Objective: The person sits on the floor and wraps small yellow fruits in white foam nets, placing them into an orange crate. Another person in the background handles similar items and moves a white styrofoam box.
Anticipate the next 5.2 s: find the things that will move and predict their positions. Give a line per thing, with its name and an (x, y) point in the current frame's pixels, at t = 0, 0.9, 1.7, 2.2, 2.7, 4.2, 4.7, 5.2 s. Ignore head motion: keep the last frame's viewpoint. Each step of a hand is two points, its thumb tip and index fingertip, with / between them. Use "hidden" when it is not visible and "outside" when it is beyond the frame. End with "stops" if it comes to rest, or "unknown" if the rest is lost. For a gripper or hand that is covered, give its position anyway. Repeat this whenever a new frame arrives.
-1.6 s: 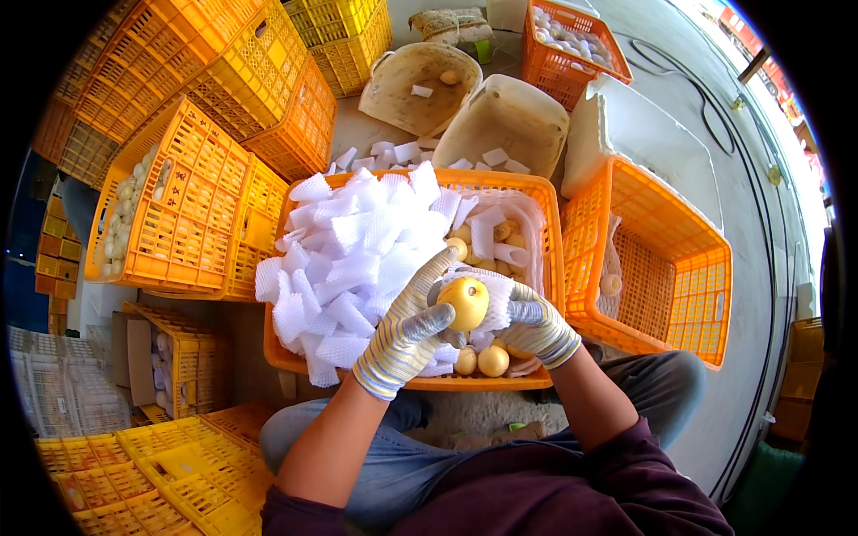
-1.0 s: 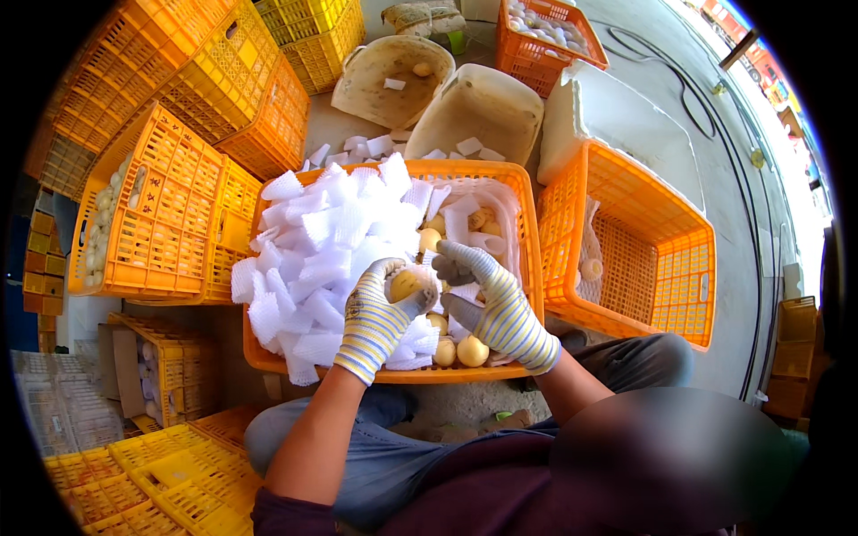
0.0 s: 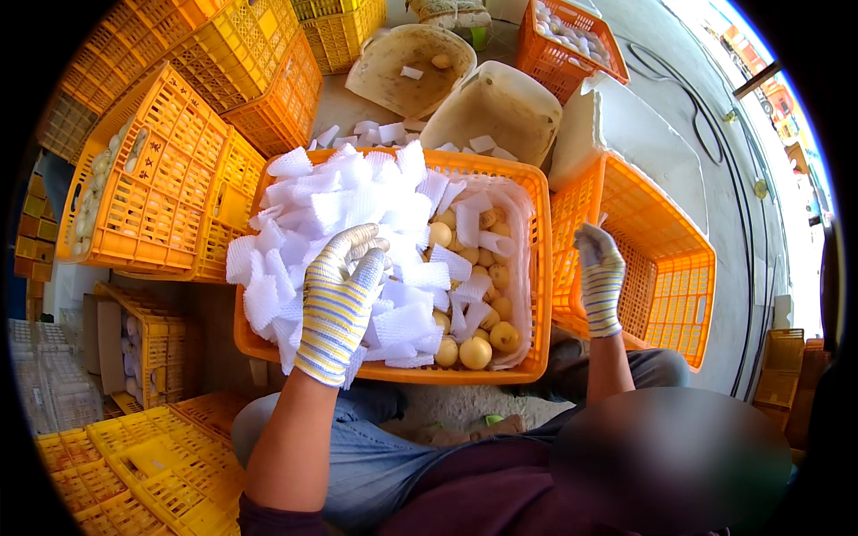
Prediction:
white foam net: (425, 276) (436, 314) (388, 278) (385, 255) (416, 318) (486, 319) (457, 315) (434, 312)
small yellow fruit: hidden hidden hidden hidden (477, 269) (453, 297) (439, 281) (430, 284)
left hand: (376, 250)/(370, 231) (417, 297)/(405, 264) (384, 276)/(377, 237) (383, 263)/(374, 224) (439, 292)/(432, 232) (471, 330)/(454, 247) (446, 304)/(430, 240) (439, 297)/(427, 266)
right hand: (566, 242)/(567, 230) (438, 308)/(442, 287) (443, 245)/(446, 221) (430, 249)/(437, 224) (486, 281)/(472, 251) (516, 292)/(480, 263) (455, 308)/(449, 270) (448, 302)/(434, 266)

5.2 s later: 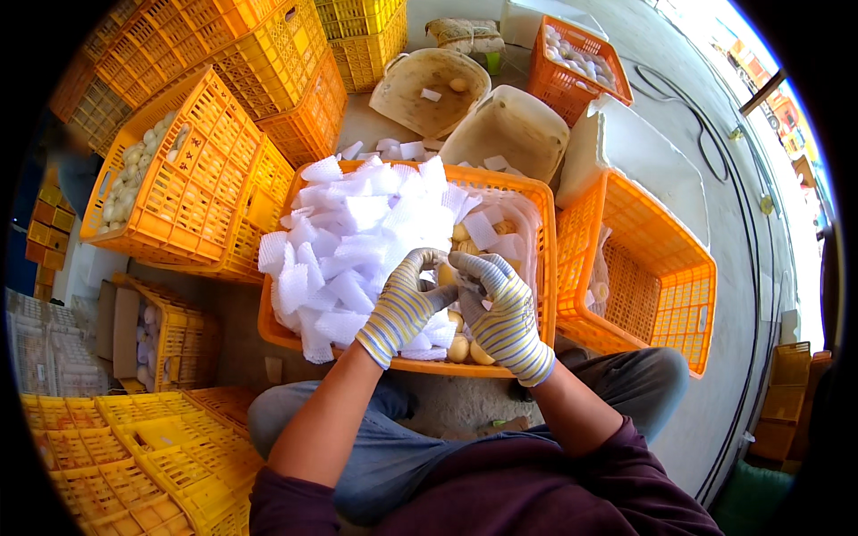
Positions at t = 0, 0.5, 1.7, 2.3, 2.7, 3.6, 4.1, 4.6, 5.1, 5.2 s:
white foam net: (456, 279) (507, 274) hidden hidden hidden hidden hidden hidden hidden hidden
small yellow fruit: (448, 276) (504, 273) hidden hidden hidden hidden hidden hidden hidden hidden
white foam net: hidden hidden (484, 259) (467, 272) (447, 261) (439, 256) (485, 279) (486, 273) (467, 295) (509, 268)
small yellow fruit: hidden hidden hidden hidden hidden (507, 240) (460, 272) (463, 278) (464, 296) (503, 267)
left hand: (455, 290)/(446, 263) (470, 288)/(467, 262) (432, 281)/(431, 253) (451, 281)/(439, 239) (447, 275)/(439, 233) (431, 258)/(421, 234) (439, 262)/(454, 240) (469, 299)/(453, 236) (470, 295)/(462, 274) (464, 295)/(464, 274)
right hand: (464, 291)/(453, 256) (503, 291)/(521, 238) (495, 270)/(491, 262) (477, 280)/(472, 272) (462, 280)/(451, 270) (522, 250)/(503, 231) (505, 256)/(473, 241) (489, 292)/(488, 251) (458, 321)/(472, 261) (499, 288)/(520, 236)

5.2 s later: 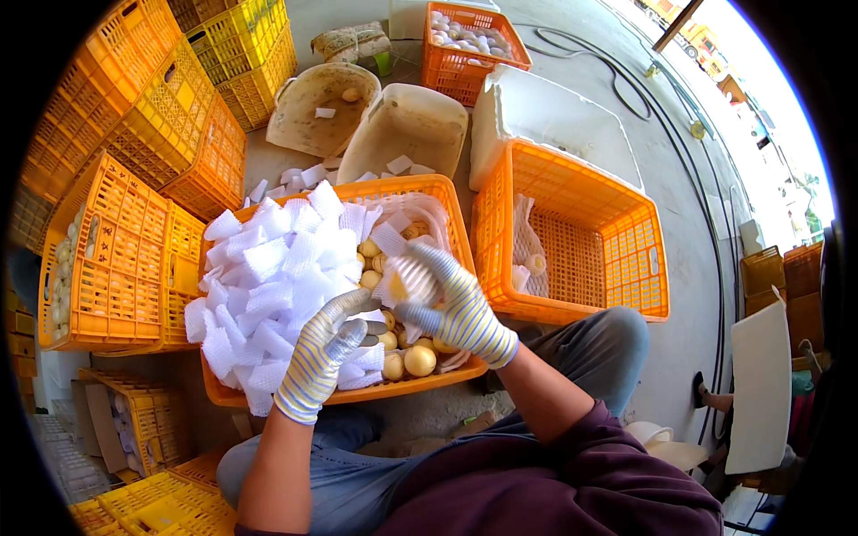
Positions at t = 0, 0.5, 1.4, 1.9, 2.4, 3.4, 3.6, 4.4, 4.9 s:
white foam net: (413, 280) (531, 280) hidden hidden hidden hidden hidden hidden hidden
small yellow fruit: (406, 281) (531, 280) hidden hidden hidden hidden hidden hidden hidden
white foam net: hidden (382, 296) (367, 303) (351, 296) (336, 311) (316, 335) (327, 331) (302, 339) (328, 306)
small yellow fruit: hidden hidden hidden hidden hidden hidden (377, 266) (240, 330) (223, 343)
left hand: (367, 322)/(371, 297) (300, 294)/(309, 278) (365, 312)/(355, 284) (361, 300)/(348, 255) (358, 297)/(357, 270) (328, 299)/(324, 280) (327, 297)/(319, 278) (344, 294)/(353, 269) (325, 329)/(338, 256)
right hand: (406, 303)/(418, 243) (530, 253)/(541, 244) (392, 303)/(379, 280) (386, 282)/(375, 259) (394, 260)/(389, 266) (401, 307)/(405, 288) (413, 255)/(410, 249) (370, 316)/(362, 252) (401, 270)/(362, 260)

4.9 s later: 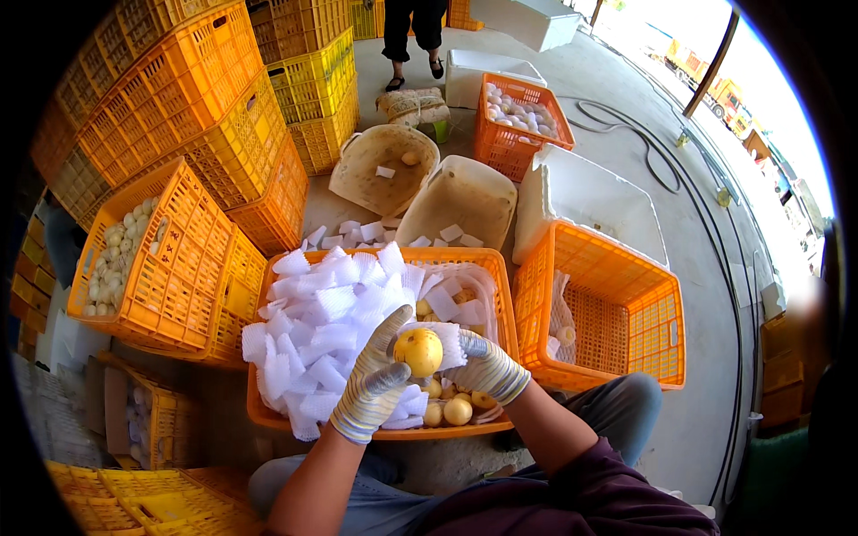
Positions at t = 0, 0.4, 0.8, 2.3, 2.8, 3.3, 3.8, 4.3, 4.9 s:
white foam net: (445, 344) (439, 344) (408, 333) hidden (554, 306) (620, 313) stops
small yellow fruit: (418, 352) (417, 349) (401, 342) hidden (554, 306) (620, 313) stops
left hand: (399, 369)/(407, 312) (410, 366)/(404, 310) (421, 361)/(395, 314) (408, 359)/(399, 326) (404, 362)/(395, 331) (414, 386)/(407, 354) (410, 390)/(405, 360) (413, 386)/(408, 357) (410, 388)/(407, 364)
right hand: (459, 329)/(421, 318) (447, 342)/(439, 308) (421, 364)/(415, 330) (537, 332)/(539, 323) (550, 324)/(553, 312) (535, 364)/(538, 350) (525, 363)/(526, 352) (528, 364)/(531, 351) (476, 401)/(473, 382)

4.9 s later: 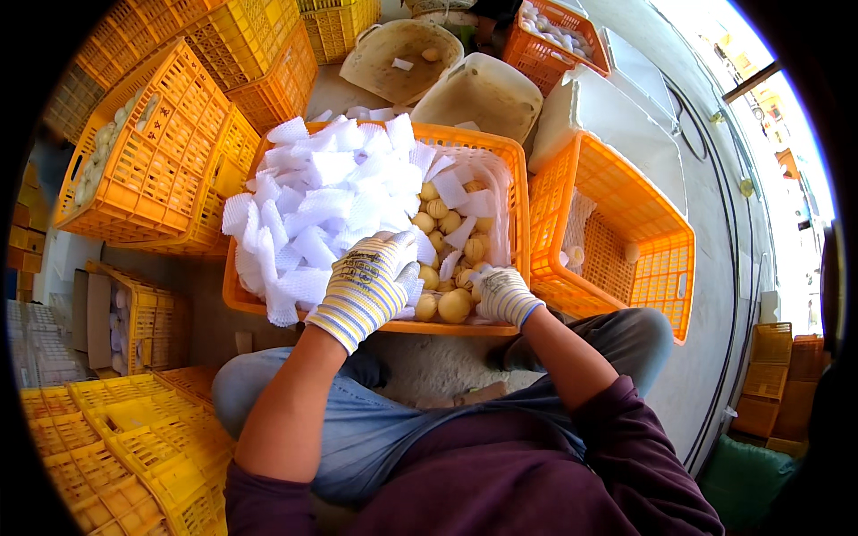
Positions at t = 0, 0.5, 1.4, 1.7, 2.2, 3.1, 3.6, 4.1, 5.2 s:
small yellow fruit: (425, 307) (422, 307) (417, 309) (436, 284) (445, 269) (451, 256) (446, 266) (445, 300) (448, 265)
small yellow fruit: (454, 306) (445, 307) (444, 307) (472, 273) (473, 249) (487, 227) (505, 210) (466, 268) (457, 217)
small yellow fruit: (484, 306) (480, 314) (496, 300) (503, 295) (500, 290) (507, 273) (522, 256) hidden (523, 219)
left hand: (414, 265)/(414, 237) (422, 292)/(422, 280) (421, 315)/(421, 299) (433, 283)/(440, 271) (454, 262)/(450, 254) (442, 241)/(447, 236) (440, 234)/(451, 247) (464, 272)/(454, 272) (420, 205)/(467, 232)
right hand: (481, 303)/(479, 282) (443, 320)/(452, 301) (451, 324)/(437, 295) (474, 285)/(455, 263) (464, 281)/(450, 237) (476, 247)/(461, 227) (498, 224)/(473, 215) (469, 298)/(454, 252) (531, 228)/(495, 202)

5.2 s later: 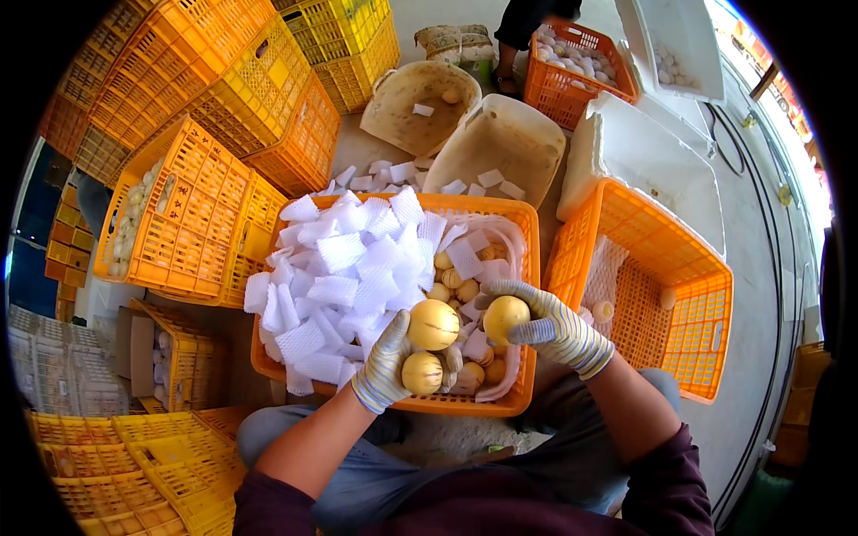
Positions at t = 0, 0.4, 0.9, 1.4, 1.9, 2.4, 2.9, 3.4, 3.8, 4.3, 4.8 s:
small yellow fruit: (422, 373) (428, 361) (434, 348) (433, 386) (434, 394) (454, 333) (572, 244) hidden hidden hidden hidden
small yellow fruit: (433, 324) (459, 334) (454, 322) (458, 339) (477, 347) (486, 317) (601, 245) hidden hidden hidden hidden
small yellow fruit: (505, 319) (497, 359) (503, 345) (497, 352) (513, 377) (508, 357) (588, 280) hidden hidden hidden hidden
white foam net: hidden hidden hidden hidden hidden hidden hidden (478, 342) (478, 342) (472, 312) (433, 333)
left hand: (401, 310)/(455, 327) (473, 362)/(454, 312) (462, 346)/(443, 288) (432, 306)/(474, 343) (447, 320)/(468, 378) (420, 305)/(450, 309) (402, 307)/(428, 312) (348, 284)/(381, 280) (294, 289)/(366, 289) (388, 326)/(399, 312) (420, 335)/(415, 307)
right hand: (512, 330)/(485, 292) (481, 351)/(464, 322) (490, 350)/(472, 307) (482, 371)/(467, 308) (494, 342)/(465, 343) (507, 309)/(472, 318) (622, 252)/(583, 235) (640, 196)/(625, 195) (486, 324)/(486, 313) (488, 308)/(485, 302) (452, 339)/(449, 326)

